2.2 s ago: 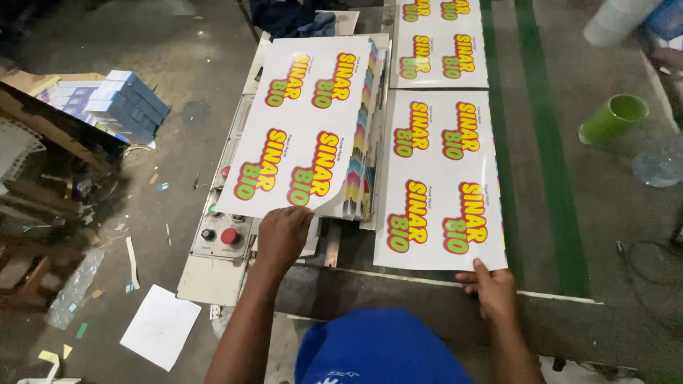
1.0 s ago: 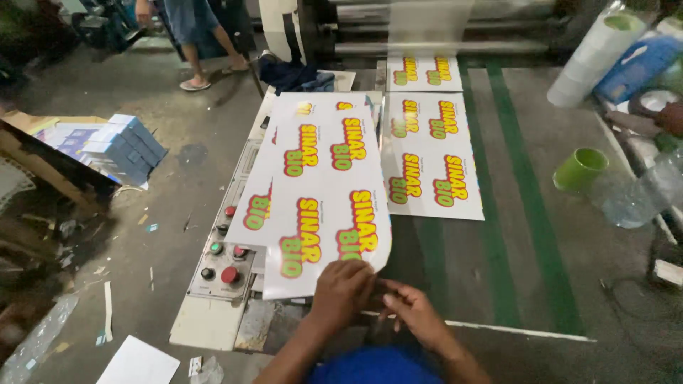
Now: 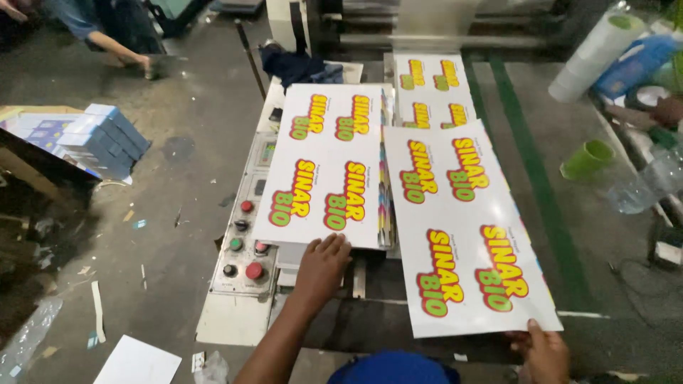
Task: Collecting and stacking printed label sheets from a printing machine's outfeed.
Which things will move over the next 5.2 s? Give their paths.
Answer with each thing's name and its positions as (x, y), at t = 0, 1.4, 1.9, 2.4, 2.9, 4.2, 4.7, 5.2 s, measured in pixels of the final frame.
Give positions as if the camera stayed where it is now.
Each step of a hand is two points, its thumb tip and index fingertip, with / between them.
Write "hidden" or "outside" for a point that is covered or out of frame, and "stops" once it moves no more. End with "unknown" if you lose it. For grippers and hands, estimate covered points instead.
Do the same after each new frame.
SINAR BIO label sheet: (457, 217) (470, 157) (470, 157) hidden hidden hidden hidden hidden
SINAR BIO label sheet: (324, 156) (371, 166) (393, 210) (465, 228) (460, 219) (515, 130) (515, 130) hidden
SINAR BIO label sheet: hidden hidden (322, 164) (322, 164) (328, 162) (400, 213) (462, 231) (457, 236)
left hand: (350, 264)/(346, 244) (390, 249)/(390, 246) (425, 293)/(419, 274) (344, 264)/(337, 248) (335, 236)/(328, 239) (393, 271)/(387, 259) (341, 251)/(334, 247) (353, 237)/(350, 236)
right hand: (529, 323)/(524, 317) (470, 279)/(463, 270) (469, 292)/(463, 285) (533, 330)/(526, 325) (506, 321)/(501, 318) (472, 302)/(463, 301) (527, 330)/(520, 325) (517, 336)/(510, 332)

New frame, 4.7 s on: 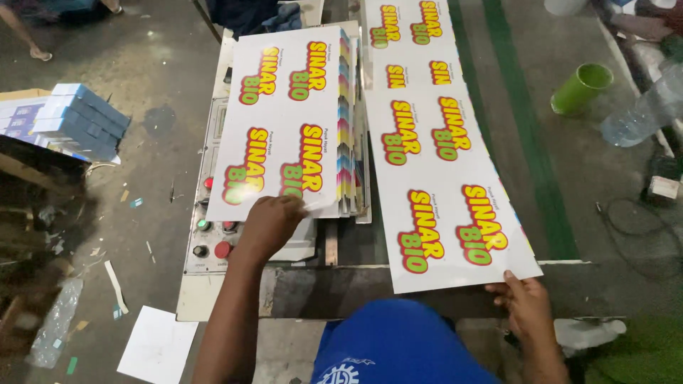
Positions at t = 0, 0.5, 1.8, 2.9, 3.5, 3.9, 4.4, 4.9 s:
SINAR BIO label sheet: (440, 179) (435, 186) (416, 103) (416, 103) hidden hidden hidden hidden
SINAR BIO label sheet: (280, 115) (277, 117) (357, 176) (442, 186) (419, 158) (420, 126) stops
SINAR BIO label sheet: hidden hidden (278, 125) (279, 114) (294, 141) (316, 166) (355, 183) (424, 178)
left hand: (305, 216)/(298, 212) (304, 205)/(301, 204) (365, 238)/(360, 225) (288, 194)/(285, 193) (324, 220)/(320, 218) (381, 254)/(378, 251) (377, 251)/(373, 238) (319, 222)/(309, 200)
right hand: (507, 273)/(501, 269) (498, 280)/(492, 275) (447, 256)/(440, 255) (506, 285)/(500, 282) (478, 245)/(474, 243) (441, 262)/(437, 249) (444, 261)/(436, 262) (498, 270)/(494, 264)

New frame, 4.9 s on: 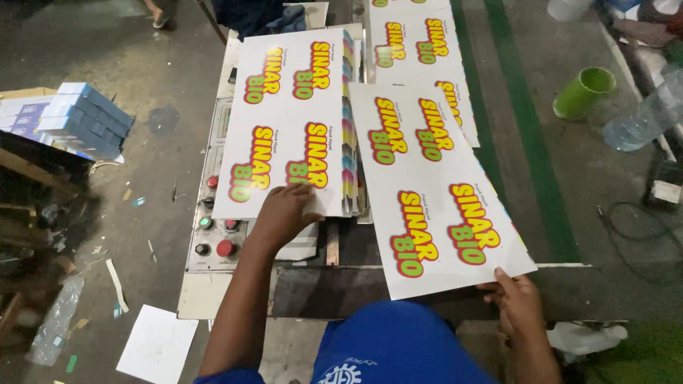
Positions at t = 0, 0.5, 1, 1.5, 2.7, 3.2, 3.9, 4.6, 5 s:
SINAR BIO label sheet: (425, 176) (445, 189) (426, 175) (410, 57) (410, 57) (410, 57) hidden hidden hidden
SINAR BIO label sheet: (283, 115) (284, 113) (298, 136) (304, 143) (429, 177) (438, 190) (422, 155) (404, 106) (404, 106)
SINAR BIO label sheet: hidden hidden (279, 117) (279, 117) (279, 117) (280, 115) (295, 136) (338, 171) (395, 171)
left hand: (320, 219)/(311, 197) (303, 188)/(300, 189) (322, 211)/(319, 211) (344, 231)/(341, 229) (315, 219)/(307, 199) (304, 192)/(299, 193) (327, 213)/(322, 214) (410, 270)/(407, 262) (327, 217)/(318, 199)
right hand: (498, 271)/(493, 265) (511, 288)/(507, 283) (484, 275)/(480, 270) (469, 250)/(472, 240) (501, 273)/(496, 268) (508, 288)/(501, 286) (489, 246)/(485, 241) (434, 265)/(423, 270) (479, 266)/(472, 262)

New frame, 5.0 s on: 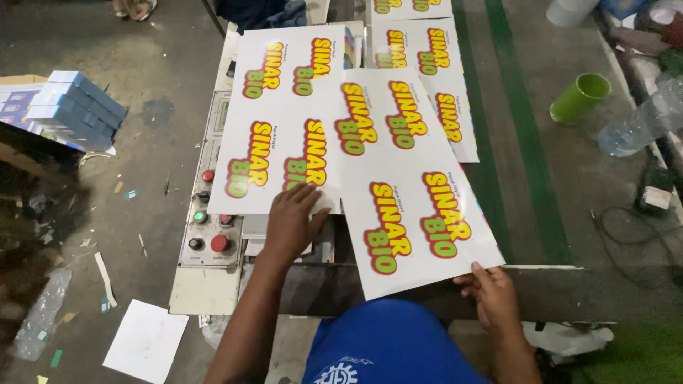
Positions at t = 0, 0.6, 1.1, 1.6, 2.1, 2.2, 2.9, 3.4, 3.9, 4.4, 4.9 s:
SINAR BIO label sheet: (397, 169) (443, 189) (444, 190) (428, 163) (426, 126) (427, 114) (440, 36) (440, 36) (440, 36) hidden hidden
SINAR BIO label sheet: (282, 112) (285, 111) (283, 105) (277, 140) (279, 134) (282, 132) (341, 113) (368, 152) (434, 163) (417, 134) (416, 66)
SINAR BIO label sheet: hidden hidden hidden (290, 108) (290, 108) (290, 108) (290, 108) (290, 108) (290, 108) (277, 109) (267, 111)
left hand: (328, 212)/(319, 194) (311, 199)/(310, 198) (299, 186)/(293, 185) (327, 213)/(323, 211) (330, 218)/(325, 215) (331, 219)/(327, 216) (383, 232)/(379, 227) (402, 232)/(398, 220) (316, 214)/(308, 194) (307, 194)/(300, 196) (297, 186)/(293, 182)
right hand: (475, 265)/(468, 262) (504, 286)/(499, 281) (502, 289)/(498, 284) (479, 254)/(475, 249) (471, 204)/(467, 202) (470, 191)/(466, 190) (420, 225)/(414, 213) (441, 240)/(435, 241) (495, 255)/(494, 250) (459, 210)/(457, 207) (453, 214)/(455, 204)

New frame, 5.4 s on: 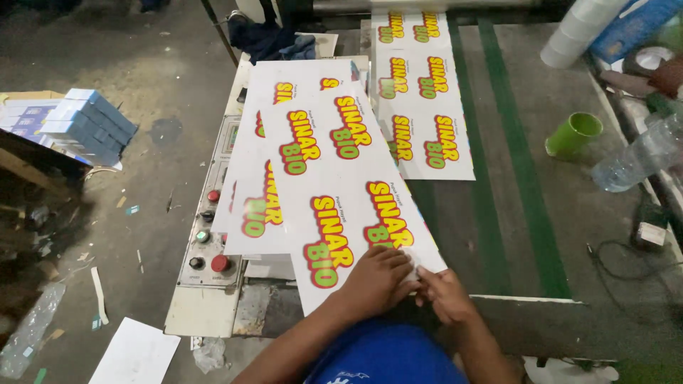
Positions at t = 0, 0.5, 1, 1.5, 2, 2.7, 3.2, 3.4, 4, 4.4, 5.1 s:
SINAR BIO label sheet: (336, 181) (429, 185) (432, 202) (425, 192) (421, 143) (422, 109) (422, 109) (422, 109) hidden hidden hidden
SINAR BIO label sheet: (297, 158) (296, 151) (292, 152) (297, 156) (295, 158) (339, 192) (415, 201) (440, 210) (421, 190) (419, 160) (393, 112)
SINAR BIO label sheet: hidden hidden hidden (287, 142) (287, 142) (287, 142) (287, 142) (287, 142) (287, 146) (278, 144) (329, 189)
left hand: (413, 284)/(407, 270) (342, 258)/(332, 226) (317, 238)/(315, 233) (320, 233)/(317, 229) (319, 237)/(318, 230) (404, 291)/(399, 273) (344, 245)/(335, 226) (332, 242)/(318, 218) (315, 226)/(310, 229) (294, 214)/(291, 209) (414, 297)/(409, 285)
right hand: (425, 267)/(414, 269) (490, 279)/(483, 278) (491, 291)/(487, 286) (478, 281)/(472, 279) (457, 206)/(452, 205) (412, 278)/(401, 280) (483, 295)/(478, 288) (499, 303)/(495, 295) (459, 268)/(457, 264) (456, 232)/(453, 228) (426, 280)/(413, 275)

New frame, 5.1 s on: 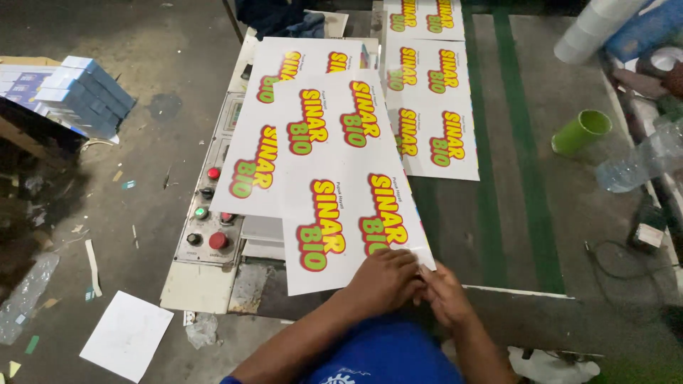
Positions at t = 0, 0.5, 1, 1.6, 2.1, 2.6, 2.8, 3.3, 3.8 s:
SINAR BIO label sheet: (341, 169) (396, 181) (437, 203) (433, 177) (435, 143) (435, 95) (438, 81) (461, 33) (461, 33)
SINAR BIO label sheet: (295, 119) (295, 119) (295, 119) (299, 120) (304, 119) (305, 114) (309, 112) (348, 137) (392, 158)
left hand: (416, 283)/(412, 272) (349, 221)/(348, 211) (339, 226)/(321, 194) (325, 205)/(315, 208) (319, 210)/(318, 203) (317, 207)/(317, 198) (313, 200)/(311, 192) (393, 223)/(394, 218) (366, 232)/(363, 216)
right hand: (427, 268)/(413, 263) (485, 280)/(482, 272) (512, 300)/(509, 295) (485, 277)/(485, 268) (482, 236)/(481, 230) (468, 169)/(468, 162) (466, 151)/(466, 148) (420, 231)/(405, 224) (459, 242)/(453, 240)

